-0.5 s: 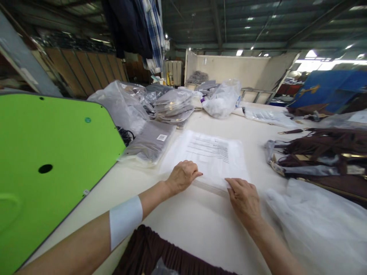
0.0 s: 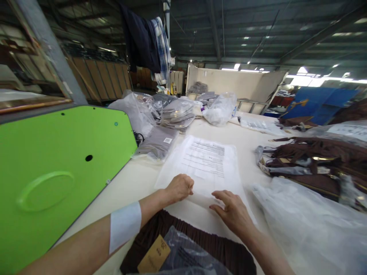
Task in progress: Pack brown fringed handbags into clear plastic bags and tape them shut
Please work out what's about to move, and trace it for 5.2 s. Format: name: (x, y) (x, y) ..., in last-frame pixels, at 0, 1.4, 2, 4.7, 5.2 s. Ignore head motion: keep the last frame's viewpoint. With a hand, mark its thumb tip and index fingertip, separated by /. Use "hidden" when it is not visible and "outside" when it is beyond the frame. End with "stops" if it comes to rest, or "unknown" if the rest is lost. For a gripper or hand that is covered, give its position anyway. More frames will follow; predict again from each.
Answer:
brown fringed handbag: (189, 251) (189, 251) (189, 251) outside (199, 264)
clear plastic bag with printed text: (202, 170) (199, 182) (202, 180) (202, 227) (204, 221)
left hand: (190, 194)/(188, 193) (154, 176)/(157, 177) (161, 166)/(159, 169) (131, 246)/(136, 247) unknown
right hand: (213, 204)/(212, 196) (255, 217)/(249, 217) (251, 211)/(257, 208) unknown

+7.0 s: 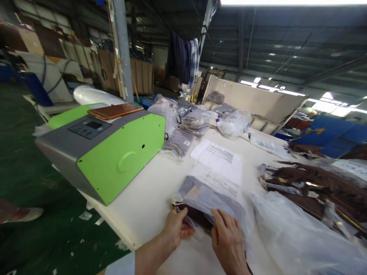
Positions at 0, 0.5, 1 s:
right hand: (217, 224)/(211, 210) (184, 194)/(178, 199) (211, 235)/(210, 225)

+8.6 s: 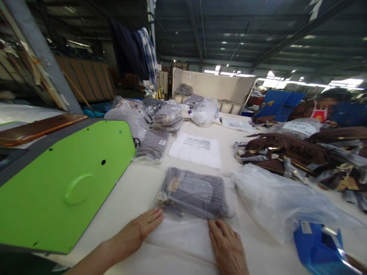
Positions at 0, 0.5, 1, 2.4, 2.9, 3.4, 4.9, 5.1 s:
brown fringed handbag: (193, 192) (193, 192) (193, 192) (193, 192) (193, 192) (193, 192) (199, 207) (200, 206)
clear plastic bag with printed text: (190, 214) (192, 214) (193, 212) (194, 217) (191, 225) (190, 225) (198, 213) (199, 211)
left hand: (136, 228)/(164, 217) (130, 220)/(155, 211) (149, 219)/(160, 207) (143, 236)/(152, 225) (136, 234)/(151, 228) (132, 223)/(151, 220) (161, 196)/(158, 205) (163, 193)/(159, 201)
right hand: (214, 233)/(209, 221) (247, 247)/(235, 236) (243, 255)/(235, 233) (253, 267)/(250, 263) unknown

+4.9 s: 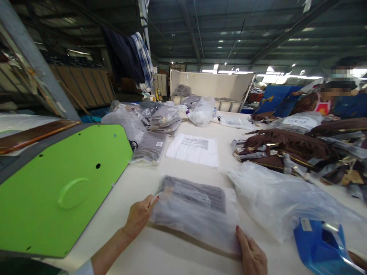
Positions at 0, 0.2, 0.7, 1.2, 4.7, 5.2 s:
brown fringed handbag: (192, 208) (193, 207) (193, 206) (194, 206) hidden (190, 198)
clear plastic bag with printed text: (194, 214) (195, 212) (194, 210) (195, 209) hidden (193, 202)
strip of clear tape: hidden hidden hidden hidden (340, 248) outside
left hand: (156, 199)/(153, 208) (158, 195)/(155, 204) (159, 194)/(157, 199) (158, 194)/(156, 200) unknown
right hand: (237, 235)/(233, 229) (236, 240)/(231, 229) (232, 226)/(228, 225) (233, 225)/(228, 226) (339, 238)/(342, 250) outside

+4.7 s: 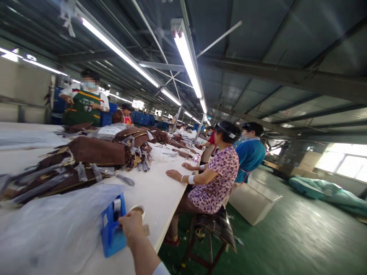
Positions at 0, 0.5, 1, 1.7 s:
strip of clear tape: (118, 221) (116, 244) (119, 246) outside
right hand: (116, 215)/(118, 221) (121, 239)/(119, 246) (115, 250)/(116, 254) outside

